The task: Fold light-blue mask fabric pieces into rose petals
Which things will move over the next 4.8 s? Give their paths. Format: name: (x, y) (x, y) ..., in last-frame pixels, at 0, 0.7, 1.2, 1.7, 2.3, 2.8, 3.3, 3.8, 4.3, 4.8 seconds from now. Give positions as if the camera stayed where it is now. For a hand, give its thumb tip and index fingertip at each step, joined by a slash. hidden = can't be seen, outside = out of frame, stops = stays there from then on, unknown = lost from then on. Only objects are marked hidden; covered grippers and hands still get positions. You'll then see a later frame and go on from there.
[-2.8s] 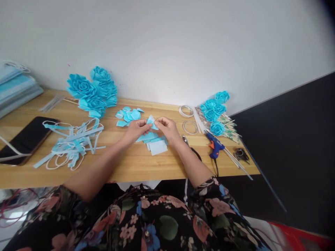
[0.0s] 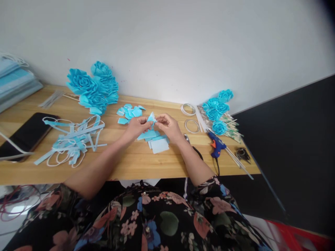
right hand: (155, 124)/(155, 119) (155, 123)/(153, 118) (155, 124)/(156, 124) (157, 122)/(153, 123) (158, 122)/(151, 122) (160, 118)/(156, 113) (158, 120)/(158, 124) stops

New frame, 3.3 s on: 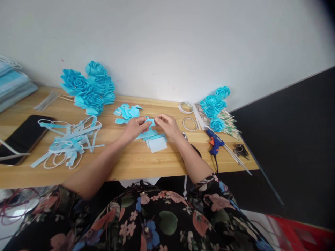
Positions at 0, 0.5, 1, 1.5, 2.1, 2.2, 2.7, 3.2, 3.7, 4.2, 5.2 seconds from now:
right hand: (155, 119)/(155, 123) (155, 119)/(155, 123) (153, 121)/(155, 124) (154, 121)/(155, 123) (155, 118)/(155, 122) (155, 119)/(155, 122) (154, 120)/(155, 123) (154, 119)/(155, 123) (153, 121)/(155, 124) (169, 108)/(167, 112) (186, 133)/(183, 134)

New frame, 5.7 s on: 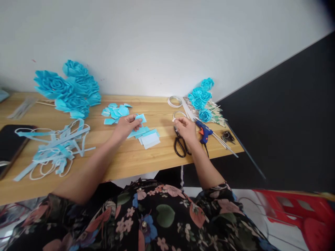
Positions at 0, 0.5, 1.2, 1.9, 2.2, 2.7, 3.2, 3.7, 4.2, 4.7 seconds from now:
small white tape piece: (174, 120) (147, 110) hidden hidden hidden hidden hidden hidden hidden hidden
right hand: (175, 121)/(174, 122) (148, 111)/(148, 113) (145, 119)/(142, 120) (146, 120)/(142, 121) (146, 118)/(143, 120) (146, 119)/(142, 120) (145, 120)/(142, 121) (147, 118)/(140, 119) (145, 121)/(140, 113) (146, 117)/(142, 110)

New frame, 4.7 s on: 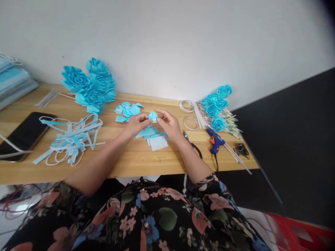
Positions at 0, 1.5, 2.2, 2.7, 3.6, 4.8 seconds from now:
small white tape piece: hidden hidden (189, 133) (166, 117) (158, 114) hidden
right hand: (157, 119)/(154, 111) (188, 137)/(187, 139) (191, 135)/(190, 136) (168, 117)/(166, 118) (161, 115)/(157, 116) (157, 118)/(152, 116)

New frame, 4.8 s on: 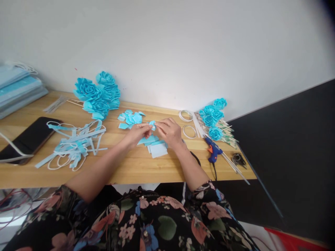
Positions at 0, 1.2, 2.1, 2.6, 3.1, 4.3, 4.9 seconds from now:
right hand: (158, 126)/(154, 124) (159, 125)/(158, 116) (157, 126)/(155, 118) (154, 129)/(153, 118) (156, 126)/(154, 118) (155, 127)/(155, 117) (158, 124)/(157, 116)

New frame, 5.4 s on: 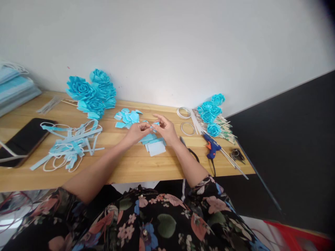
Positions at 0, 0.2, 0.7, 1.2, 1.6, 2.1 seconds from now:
right hand: (152, 125)/(152, 115) (157, 120)/(155, 114) (154, 123)/(154, 114) (153, 124)/(152, 114) (157, 120)/(154, 114) (156, 121)/(154, 114)

